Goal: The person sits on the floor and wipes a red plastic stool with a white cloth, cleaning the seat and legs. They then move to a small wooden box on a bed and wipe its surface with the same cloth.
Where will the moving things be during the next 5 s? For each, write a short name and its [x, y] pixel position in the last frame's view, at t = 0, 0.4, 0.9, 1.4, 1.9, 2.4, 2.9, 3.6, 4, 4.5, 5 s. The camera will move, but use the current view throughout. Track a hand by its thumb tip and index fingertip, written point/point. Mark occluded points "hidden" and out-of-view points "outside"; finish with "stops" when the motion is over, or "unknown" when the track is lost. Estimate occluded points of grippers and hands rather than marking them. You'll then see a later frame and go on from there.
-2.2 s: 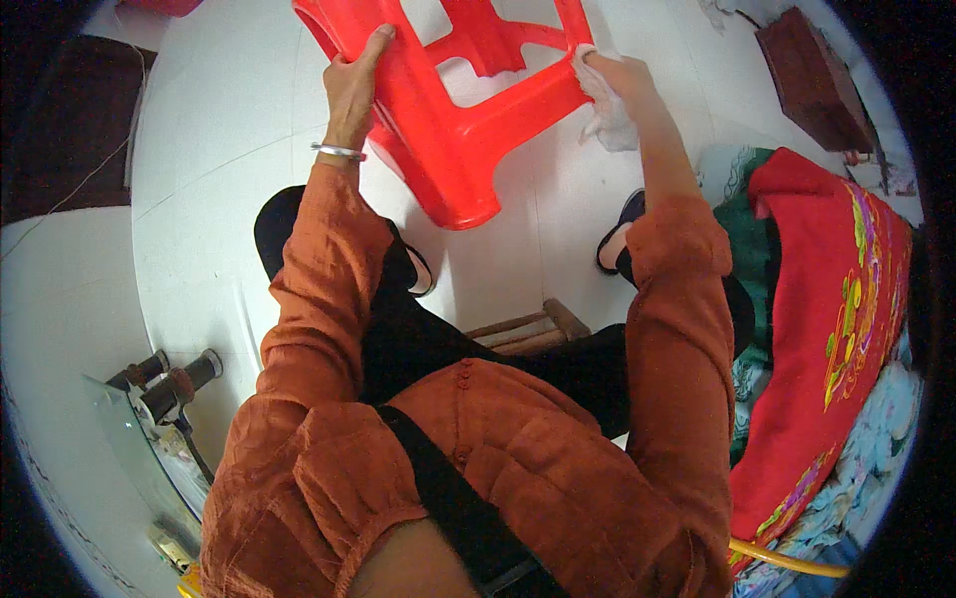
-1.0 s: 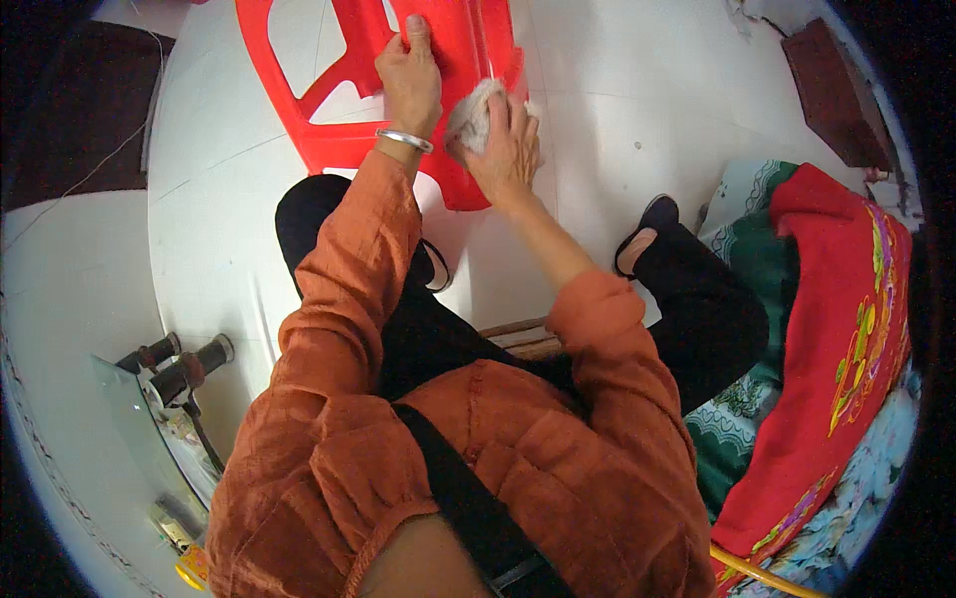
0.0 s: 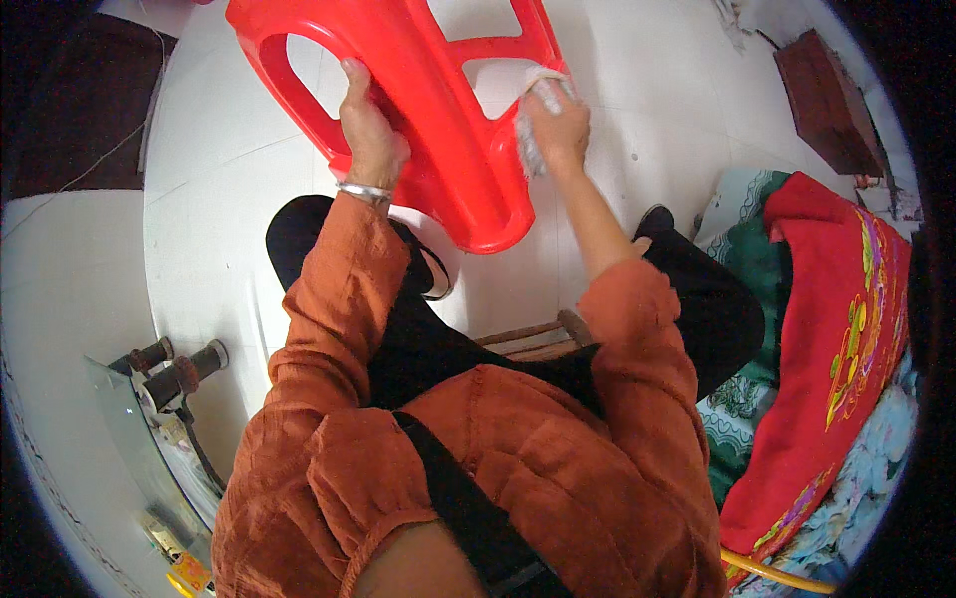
red plastic stool: [426, 97] [420, 111] [412, 89] [452, 87] [481, 68] [436, 64] [407, 52] [454, 44] [429, 44] [432, 53] [409, 64]
white cloth: [538, 117] [558, 106] [520, 166] [565, 127] [541, 154] [559, 170] [561, 123] [578, 141] [464, 150] [476, 145] [542, 109]
left hand: [345, 61]/[383, 41] [356, 45]/[393, 28] [344, 27]/[389, 8] [371, 50]/[412, 33] [351, 58]/[328, 48] [513, 101]/[497, 139] [505, 116]/[477, 126] [475, 132]/[446, 123] [440, 58]/[432, 79] [373, 70]/[397, 99] [316, 83]/[353, 68]
right hand: [526, 96]/[547, 83] [554, 77]/[569, 71] [514, 195]/[512, 165] [556, 122]/[578, 100] [546, 126]/[585, 126] [566, 138]/[584, 130] [560, 121]/[568, 104] [576, 136]/[582, 124] [457, 170]/[463, 142] [472, 148]/[480, 128] [537, 96]/[560, 90]

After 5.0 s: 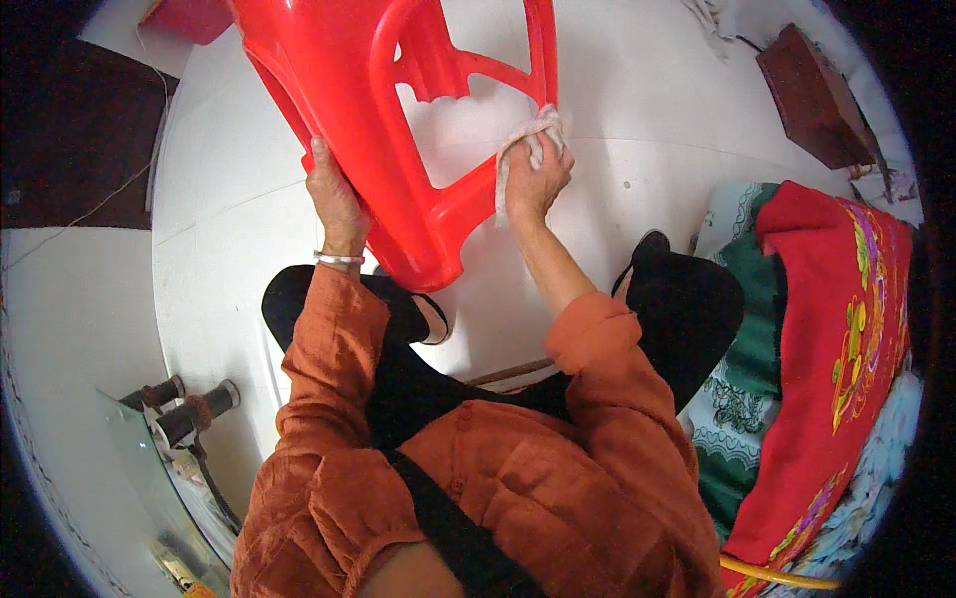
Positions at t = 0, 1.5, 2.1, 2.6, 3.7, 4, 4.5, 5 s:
red plastic stool: [391, 127] [268, 110] [249, 204] [273, 207] [259, 200] stops
white cloth: [529, 149] [513, 248] [545, 263] [547, 265] [554, 220] [592, 243] [613, 230] [649, 251]
left hand: [310, 142]/[345, 123] [207, 165]/[222, 154] [212, 274]/[238, 254] [252, 302]/[273, 287] [510, 197]/[540, 206] [521, 173]/[548, 181] [550, 170]/[557, 173] [639, 257]/[634, 241]
right hand: [522, 138]/[545, 129] [509, 234]/[506, 224] [539, 238]/[534, 231] [547, 224]/[536, 222] [625, 216]/[608, 169] [654, 235]/[644, 203] [686, 221]/[673, 190] [718, 189]/[700, 156]

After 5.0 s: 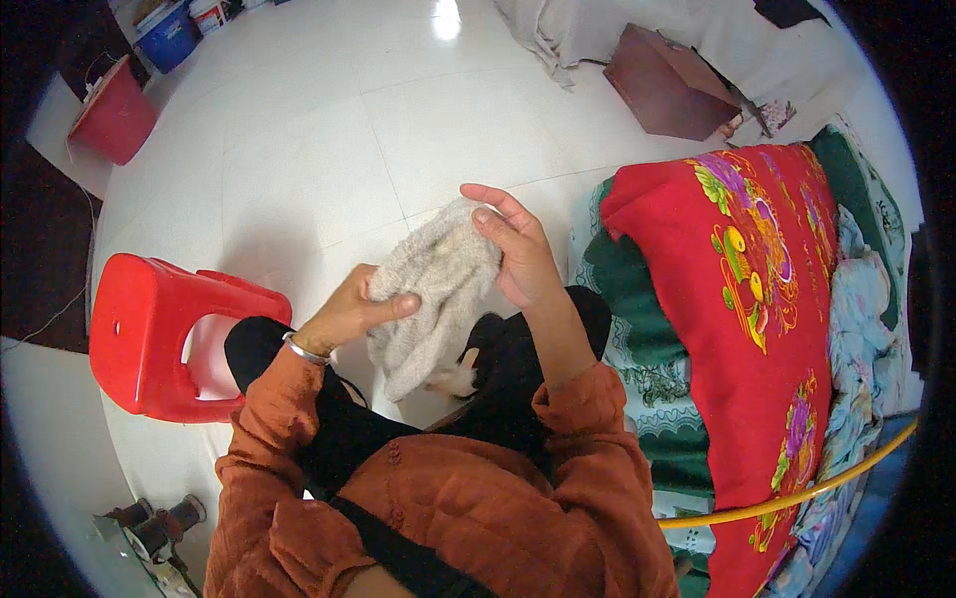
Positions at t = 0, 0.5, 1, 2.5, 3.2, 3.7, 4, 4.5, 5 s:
white cloth: [433, 292] [395, 271] [444, 291] [453, 355] [335, 226] [433, 69] [467, 16] outside outside
small wooden chair: [447, 418] [447, 418] [447, 418] hidden [466, 499] [463, 451] [452, 408] [445, 254] [512, 145]
left hand: [419, 300]/[426, 288] [365, 258]/[378, 243] [406, 320]/[404, 301] [450, 394]/[446, 391] [330, 270]/[318, 282] [414, 75]/[395, 94] [458, 10]/[426, 24] outside outside
right hand: [475, 217]/[459, 197] [455, 250]/[441, 250] [473, 236]/[455, 237] [552, 528]/[562, 517] [496, 558]/[507, 548] [476, 527]/[500, 514] [466, 481]/[493, 468] [438, 273]/[469, 274] [526, 133]/[542, 143]

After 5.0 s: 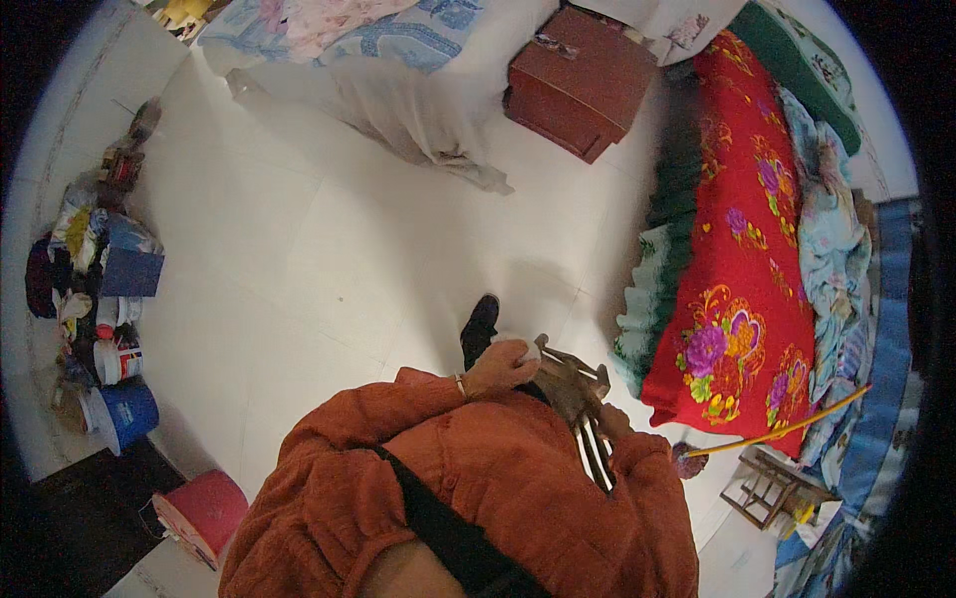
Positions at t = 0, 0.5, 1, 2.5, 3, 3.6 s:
white cloth: [520, 353] [542, 228] [550, 118] [590, 79] [601, 86] [624, 83]
small wooden chair: [575, 396] [596, 326] [611, 279] [667, 243] hidden hidden
left hand: [537, 361]/[516, 360] [555, 239]/[536, 239] [564, 126]/[550, 133] [604, 93]/[599, 88] [615, 99]/[611, 93] [620, 67]/[617, 68]
right hand: [599, 427]/[606, 417] [629, 328]/[634, 321] [655, 262]/[659, 259] [676, 225]/[675, 220] [662, 216]/[661, 207] [634, 75]/[631, 68]

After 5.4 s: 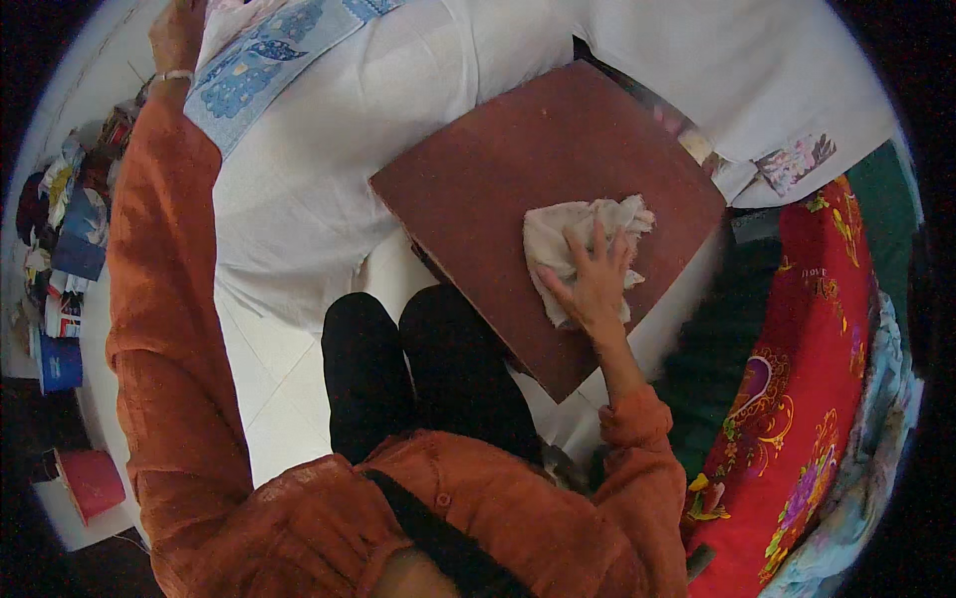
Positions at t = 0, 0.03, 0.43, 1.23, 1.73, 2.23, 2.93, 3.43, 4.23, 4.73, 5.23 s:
white cloth: [583, 254] [584, 255] [562, 272] [669, 240] [651, 161] [659, 228] [627, 152] [583, 87] [463, 163] [567, 95] [587, 82]
left hand: outside [212, 11]/[209, 3] [252, 67]/[236, 41] [425, 181]/[407, 155] [422, 185]/[402, 160] [415, 178]/[391, 158] [417, 181]/[395, 161] [423, 184]/[402, 161] [415, 177]/[390, 155] [419, 180]/[394, 157] [421, 184]/[395, 163]
right hand: [549, 270]/[569, 231] [547, 271]/[567, 231] [544, 305]/[548, 266] [636, 236]/[661, 215] [617, 161]/[635, 146] [628, 231]/[648, 202] [599, 149]/[611, 131] [564, 84]/[572, 71] [427, 184]/[419, 158] [541, 91]/[558, 75] [565, 72]/[582, 67]

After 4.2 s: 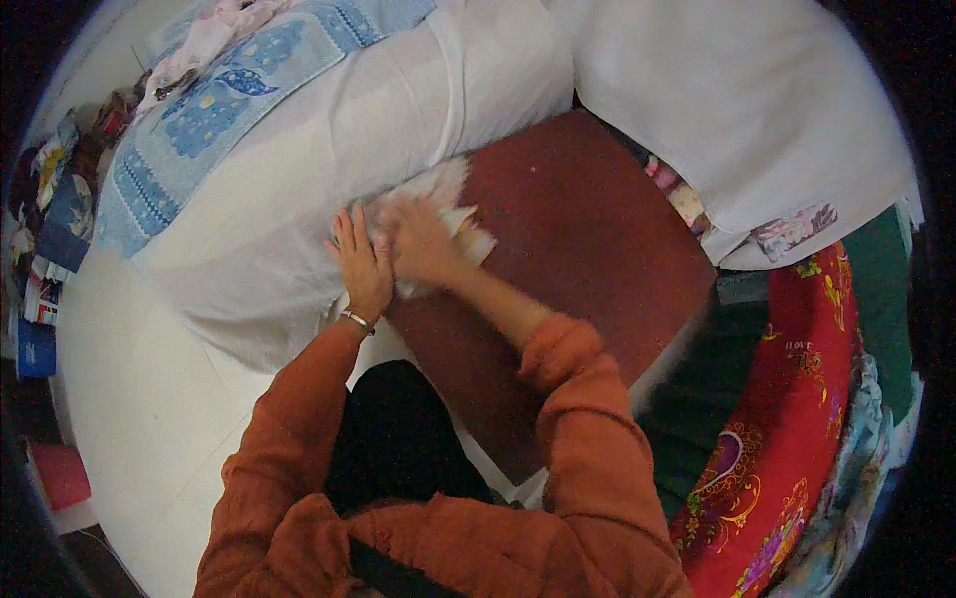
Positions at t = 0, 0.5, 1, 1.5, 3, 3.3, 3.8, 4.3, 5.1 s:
white cloth: [433, 221] [554, 145] [577, 129] [447, 203] [526, 245] [523, 381] [552, 396] [691, 274] [596, 395]
left hand: [378, 238]/[354, 211] [382, 243]/[358, 214] [384, 249]/[358, 221] [366, 238]/[343, 218] [322, 355]/[324, 331] [357, 359]/[352, 327] [488, 379]/[481, 334] [516, 394]/[510, 346] [474, 368]/[473, 325]
right hand: [392, 243]/[386, 212] [526, 139]/[547, 121] [555, 117]/[574, 112] [404, 218]/[412, 185] [480, 260]/[493, 225] [508, 422]/[503, 385] [524, 405]/[539, 368] [692, 257]/[709, 253] [629, 420]/[631, 369]

